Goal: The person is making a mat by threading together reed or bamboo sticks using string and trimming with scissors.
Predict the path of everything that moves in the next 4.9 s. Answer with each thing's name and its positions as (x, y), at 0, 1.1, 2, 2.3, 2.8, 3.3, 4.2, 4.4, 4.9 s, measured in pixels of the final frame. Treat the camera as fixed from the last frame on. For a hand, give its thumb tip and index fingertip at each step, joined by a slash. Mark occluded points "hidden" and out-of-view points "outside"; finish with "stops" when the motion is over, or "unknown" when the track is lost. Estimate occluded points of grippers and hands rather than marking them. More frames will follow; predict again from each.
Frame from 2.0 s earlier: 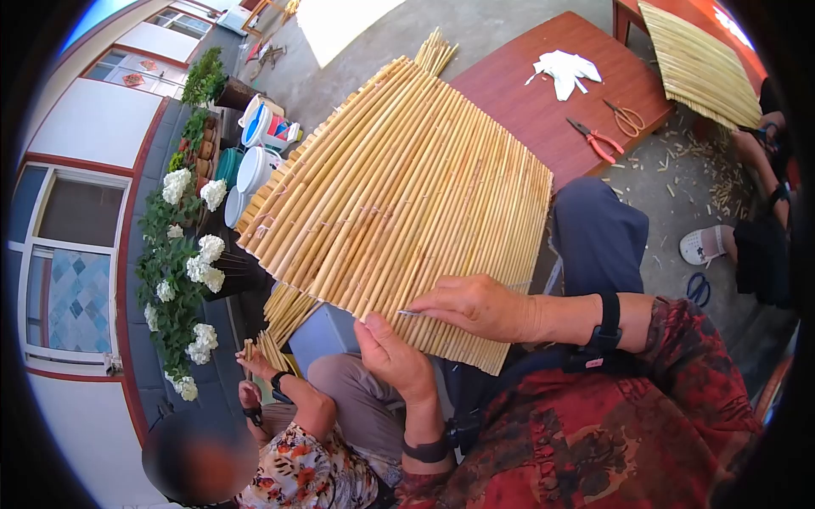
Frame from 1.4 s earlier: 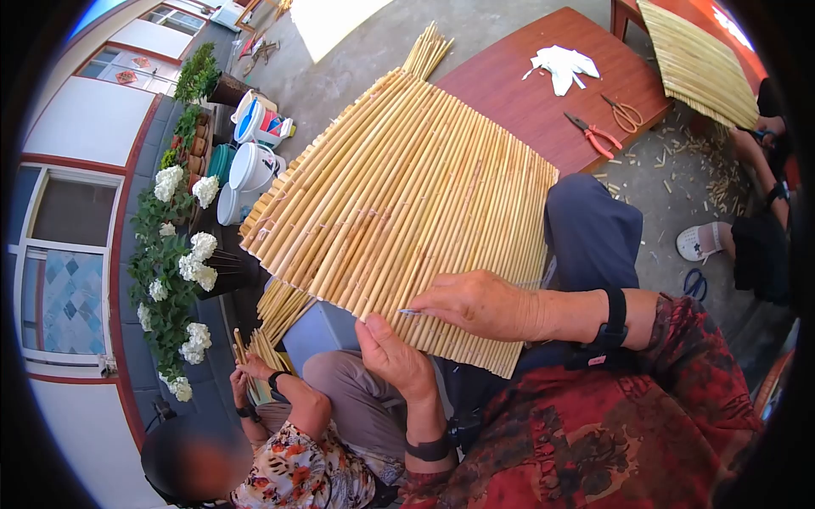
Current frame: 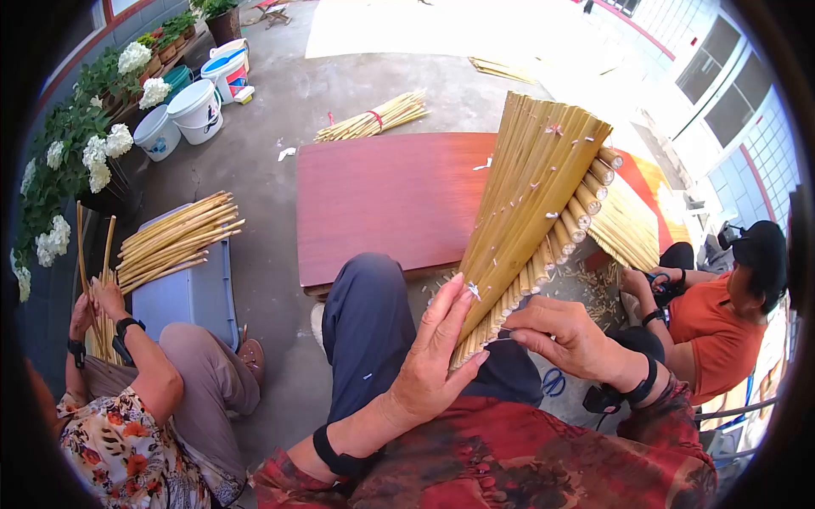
reed stick mat: (528, 216) (550, 228) (545, 225) (545, 224) (556, 231) (560, 223) (558, 219) (557, 218) (561, 229)
white string with needle: (503, 336) hidden hidden hidden hidden hidden (470, 309) (467, 304) hidden
left hand: (480, 355)/(470, 293) (477, 369)/(479, 298) (472, 363)/(473, 293) (473, 364)/(472, 292) (477, 351)/(485, 286) (488, 350)/(488, 288) (476, 336)/(484, 283) (481, 340)/(480, 281) (482, 306)/(508, 261)
right hand: (520, 341)/(509, 327) (534, 348)/(531, 332) (525, 341)/(522, 333) (529, 348)/(526, 342) (525, 343)/(529, 344) (529, 328)/(522, 329) (518, 317)/(509, 317) (515, 313)/(503, 304) (569, 256)/(558, 239)

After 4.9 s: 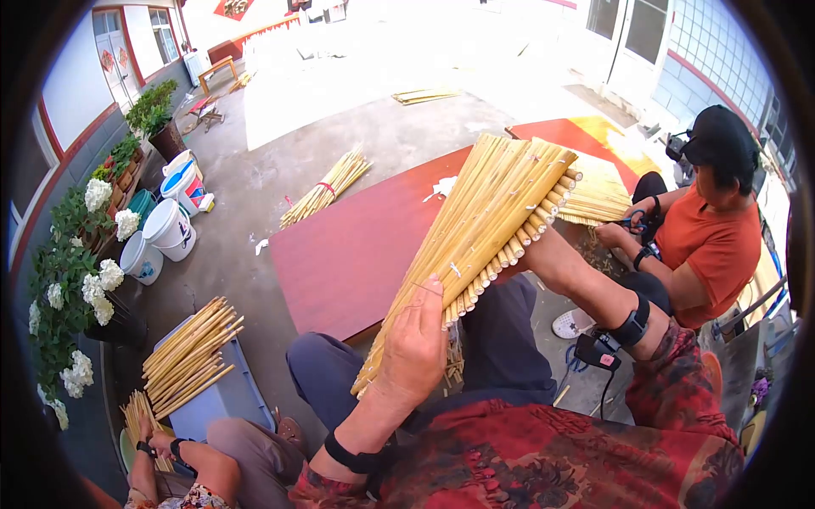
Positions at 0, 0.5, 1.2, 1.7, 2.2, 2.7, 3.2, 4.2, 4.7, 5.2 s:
reed stick mat: (474, 235) (385, 276) (368, 284) (350, 292) (357, 284) (337, 276) (324, 274) (318, 280) (298, 266) (297, 265)
white string with needle: hidden hidden hidden (384, 297) (445, 234) (395, 276) (357, 308) (327, 344) (353, 317) (357, 269)
left hand: (436, 323)/(435, 281) (385, 321)/(386, 297) (388, 335)/(386, 315) (379, 344)/(381, 323) (375, 332)/(379, 313) (357, 308)/(356, 297) (345, 309)/(345, 303) (307, 358)/(316, 357) (332, 336)/(334, 331) (355, 270)/(358, 263)
right hand: (493, 254)/(481, 242) (431, 299)/(426, 301) (397, 324)/(401, 318) (402, 271)/(404, 275) (464, 132)/(463, 138) (397, 316)/(374, 292) (378, 302)/(362, 283) (375, 292)/(360, 277) (383, 262)/(368, 246) (380, 266)/(368, 249)

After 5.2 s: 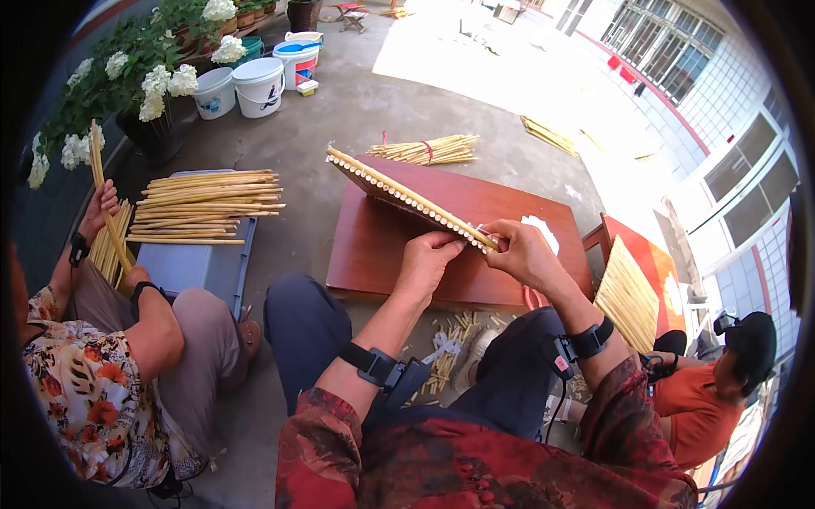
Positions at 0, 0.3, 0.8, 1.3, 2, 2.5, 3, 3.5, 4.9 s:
reed stick mat: (410, 197) (409, 201) (415, 196) (431, 193) (455, 197) (452, 197) (464, 211) (430, 251) (431, 261)
white string with needle: (461, 242) (451, 261) (471, 246) (468, 255) (485, 265) (466, 266) (485, 228) (463, 269) (457, 268)
left hand: (462, 241)/(464, 237) (458, 248)/(459, 245) (469, 253)/(473, 249) (475, 235)/(476, 232) (482, 239)/(485, 243) (467, 245)/(473, 246) (464, 243)/(467, 243) (443, 270)/(443, 274) (445, 267)/(448, 256)
right hand: (491, 255)/(485, 232) (491, 258)/(486, 233) (491, 251)/(490, 229) (510, 243)/(505, 225) (524, 248)/(520, 233) (519, 255)/(517, 234) (516, 241)/(508, 237) (483, 280)/(479, 283) (472, 280)/(470, 277)

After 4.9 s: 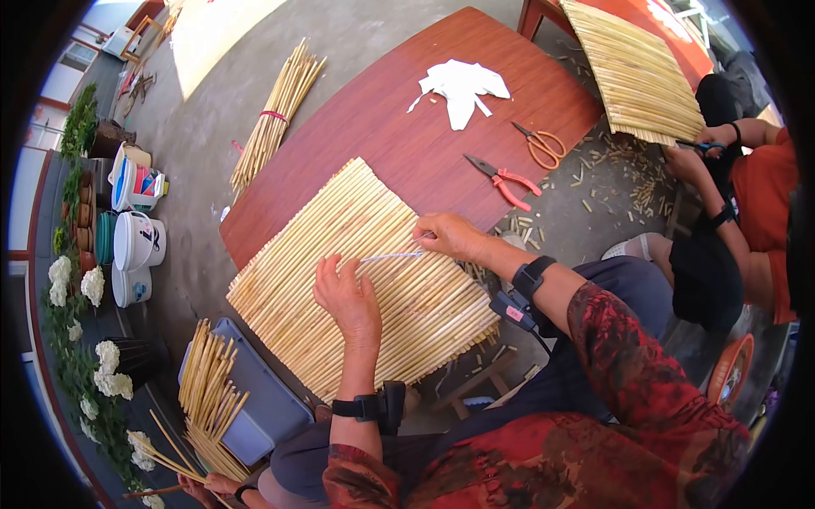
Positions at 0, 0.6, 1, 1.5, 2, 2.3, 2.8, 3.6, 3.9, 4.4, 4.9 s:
white string with needle: (392, 256) (414, 248) (416, 247) (411, 251) (413, 251) (415, 248) (405, 252) stops
left hand: (375, 277)/(367, 262) (417, 255)/(415, 254) (417, 254)/(414, 254) (412, 263)/(411, 261) (411, 263)/(409, 259) (418, 258)/(411, 247) (407, 264)/(401, 255) (408, 261)/(404, 259) (413, 259)/(404, 252) (403, 255)/(401, 255) (397, 255)/(396, 250)

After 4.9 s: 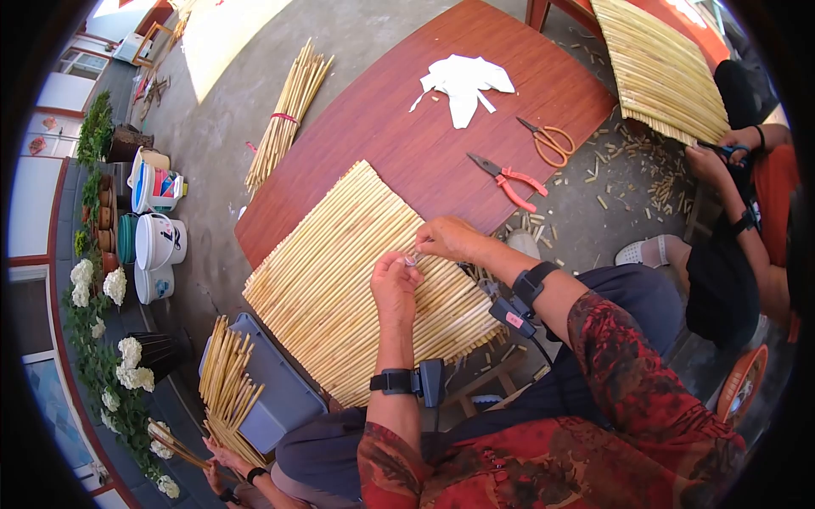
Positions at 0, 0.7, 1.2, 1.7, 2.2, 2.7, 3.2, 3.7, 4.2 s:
white string with needle: (410, 258) (411, 262) (403, 266) (396, 280) (379, 259) (419, 252) (417, 262) (419, 260) (406, 292)
left hand: (399, 258)/(398, 253) (407, 276)/(403, 268) (384, 277)/(389, 275) (374, 302)/(376, 299) (384, 302)/(372, 292) (416, 257)/(410, 253) (409, 275)/(410, 274) (416, 266)/(420, 263) (386, 332)/(398, 332)
right hand: (422, 251)/(425, 248) (422, 251)/(424, 250) (422, 251)/(423, 249) (420, 251)/(422, 249) (420, 247)/(423, 244) (423, 251)/(427, 246) (422, 247)/(425, 245) (432, 229)/(436, 229) (430, 236)/(433, 234)

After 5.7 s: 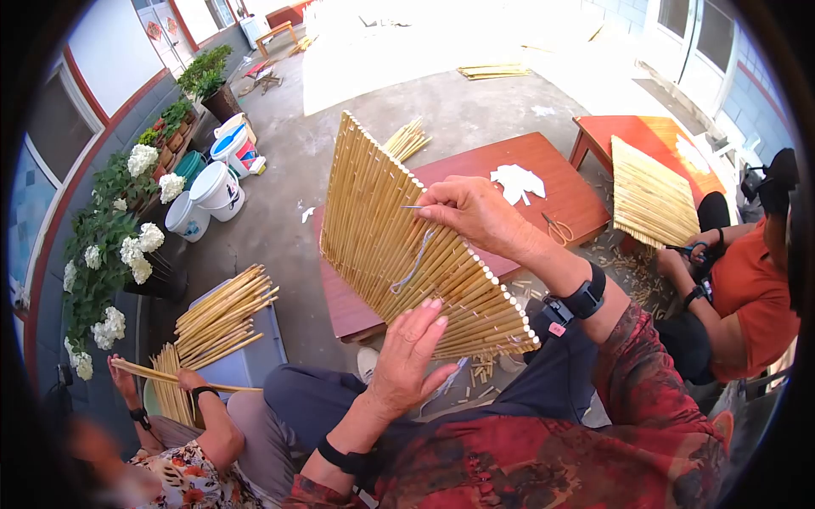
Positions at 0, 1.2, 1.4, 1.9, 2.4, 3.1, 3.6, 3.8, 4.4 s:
reed stick mat: (407, 255) (376, 353) (373, 349) (374, 345) (361, 350) (376, 338) (374, 347) (374, 348) (366, 348)
white string with needle: (414, 261) (443, 384) (448, 384) (478, 399) (497, 259) (437, 365) (448, 386) (454, 391) (456, 369)
left hand: (452, 367)/(445, 320) (385, 378)/(391, 355) (386, 377)/(388, 356) (396, 373)/(401, 360) (388, 379)/(391, 371) (396, 374)/(403, 357) (392, 374)/(399, 362) (393, 373)/(402, 363) (385, 370)/(401, 364)
right hand: (426, 208)/(427, 207) (429, 344)/(425, 355) (432, 352)/(429, 364) (441, 375)/(441, 379) (586, 120)/(586, 124) (437, 343)/(428, 342) (439, 365)/(439, 374) (447, 372)/(449, 375) (452, 337)/(460, 344)

